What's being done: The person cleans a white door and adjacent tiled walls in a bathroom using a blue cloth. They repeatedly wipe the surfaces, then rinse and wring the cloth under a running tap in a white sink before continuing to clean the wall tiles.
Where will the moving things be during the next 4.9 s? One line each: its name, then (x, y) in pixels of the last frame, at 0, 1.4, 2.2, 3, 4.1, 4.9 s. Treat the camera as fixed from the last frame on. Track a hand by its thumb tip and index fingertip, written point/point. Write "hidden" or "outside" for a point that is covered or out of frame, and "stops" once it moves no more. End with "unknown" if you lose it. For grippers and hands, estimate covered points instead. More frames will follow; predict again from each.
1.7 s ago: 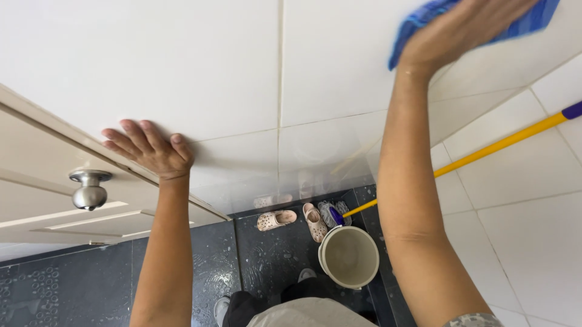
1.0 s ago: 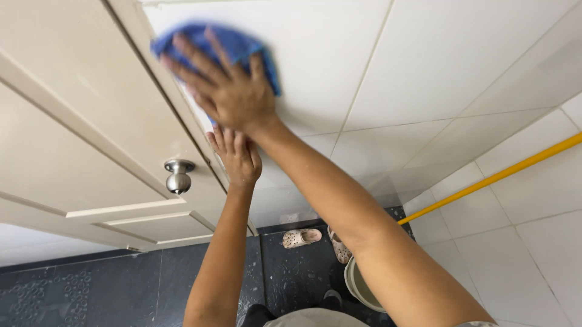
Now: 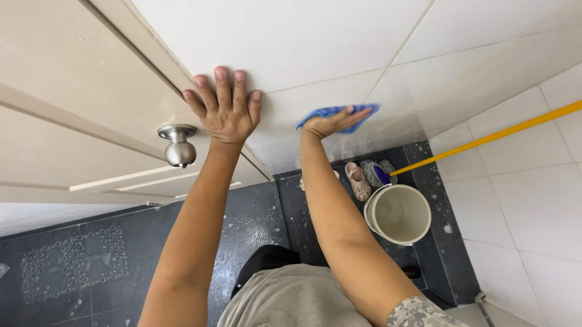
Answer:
blue striped cloth: (338, 117) (383, 95) (408, 110) (545, 58) (553, 67) (460, 109)
left hand: (254, 95)/(238, 71) (294, 152)/(288, 123) (382, 62)/(387, 34) (425, 64)/(436, 39) (421, 64)/(431, 39) (428, 62)/(440, 37)
right hand: (354, 110)/(374, 109) (406, 91)/(413, 84) (448, 93)/(450, 89) (521, 61)/(562, 48) (577, 62)/outside (486, 103)/(468, 91)

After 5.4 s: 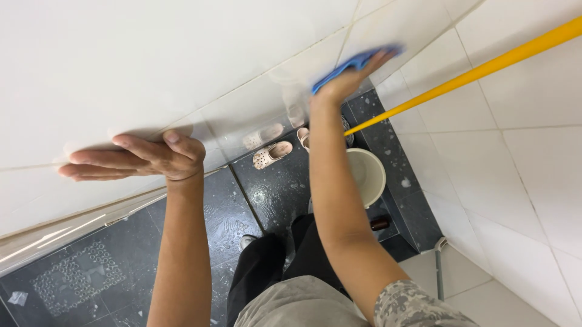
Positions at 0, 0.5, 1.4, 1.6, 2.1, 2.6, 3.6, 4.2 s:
blue striped cloth: (356, 65) (355, 81) (237, 141) (241, 138) (307, 111) (244, 143) (275, 134) (266, 220)
left hand: (167, 141)/(118, 142) (167, 144)/(115, 144) (196, 233)/(187, 216) (207, 219)/(197, 201) (233, 233)/(224, 218) (216, 244)/(205, 231) (231, 240)/(223, 226) (229, 212)/(264, 202)
right hand: (382, 61)/(391, 52) (374, 74)/(389, 60) (251, 141)/(266, 132) (262, 132)/(254, 119) (324, 103)/(312, 89) (264, 123)/(255, 112) (291, 127)/(273, 118) (282, 206)/(265, 192)

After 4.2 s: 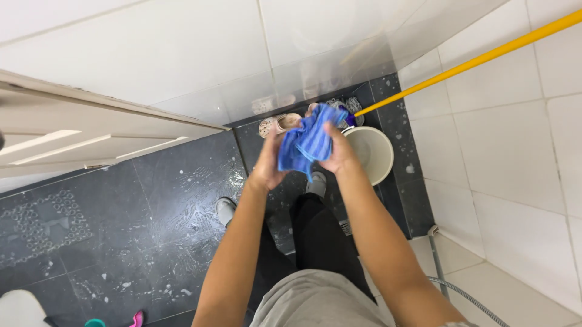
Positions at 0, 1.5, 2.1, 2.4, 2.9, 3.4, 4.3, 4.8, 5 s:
blue striped cloth: (309, 139) (442, 7) (408, 53) (389, 44) (316, 72) (280, 77) (225, 109) (197, 127) (200, 137)
left hand: (272, 124)/(304, 127) (382, 128)/(377, 105) (335, 141)/(326, 129) (307, 148)/(298, 138) (273, 146)/(268, 132) (202, 135)/(198, 125) (168, 186)/(168, 178) (173, 195)/(172, 187) (170, 201)/(171, 194)
right hand: (336, 119)/(317, 106) (500, 12)/outside (439, 44)/(428, 35) (416, 45)/(414, 30) (339, 62)/(329, 50) (276, 74)/(297, 70) (247, 95)/(239, 83) (222, 116)/(209, 113) (217, 121)/(204, 123)

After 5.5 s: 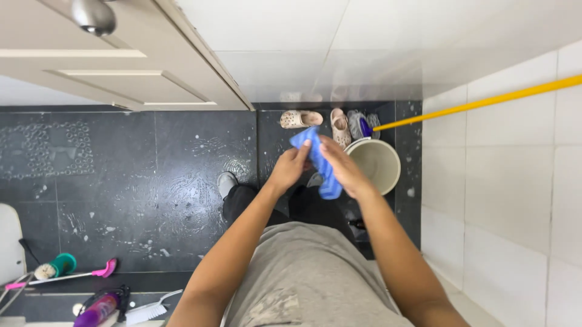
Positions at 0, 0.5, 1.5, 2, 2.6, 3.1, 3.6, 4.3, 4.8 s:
blue striped cloth: (317, 161) (279, 134) outside outside outside outside outside outside outside
left hand: (307, 141)/(314, 157) (283, 147)/(289, 141) outside outside outside outside outside outside outside
right hand: (324, 147)/(317, 138) (305, 125)/(300, 126) outside outside outside outside outside outside outside

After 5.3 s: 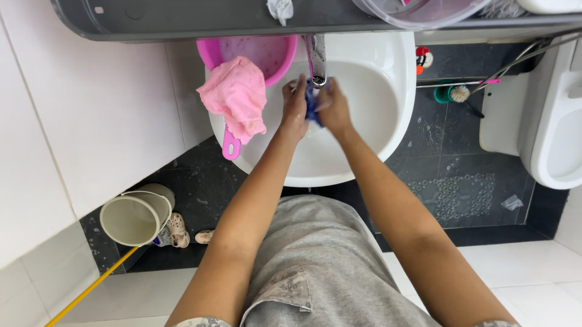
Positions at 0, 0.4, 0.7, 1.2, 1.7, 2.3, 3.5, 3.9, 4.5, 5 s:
left hand: (299, 77)/(303, 82) (313, 76)/(318, 84) (311, 80)/(316, 84) (302, 84)/(301, 82) (301, 77)/(315, 88) (305, 73)/(316, 82) (299, 84)/(305, 79) (308, 73)/(310, 80) (308, 78)/(322, 85) (299, 75)/(307, 76)
right hand: (322, 87)/(322, 88) (322, 78)/(320, 89) (333, 74)/(327, 79) (313, 94)/(313, 98) (312, 92)/(307, 88) (320, 92)/(316, 95) (321, 95)/(317, 86) (323, 89)/(318, 95) (333, 72)/(328, 78) (310, 93)/(308, 83)

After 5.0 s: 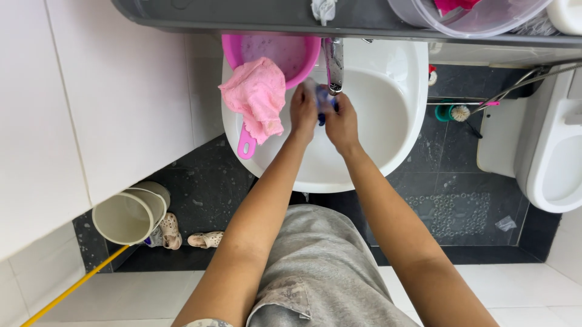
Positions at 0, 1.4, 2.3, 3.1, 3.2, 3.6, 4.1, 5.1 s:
blue striped cloth: (324, 102) (333, 106) (331, 102) (332, 98) (330, 114) (333, 103) (334, 110) (327, 112)
left hand: (313, 82)/(321, 84) (318, 83)/(324, 91) (311, 79)/(325, 85) (322, 78)/(329, 87) (319, 84)/(331, 88) (326, 88)/(327, 88) (316, 92)/(322, 99) (319, 78)/(332, 90)
right hand: (324, 100)/(323, 91) (338, 87)/(339, 86) (332, 86)/(335, 83) (329, 91)/(331, 94) (336, 87)/(334, 92) (347, 77)/(340, 87) (351, 76)/(345, 87) (344, 85)/(338, 88)

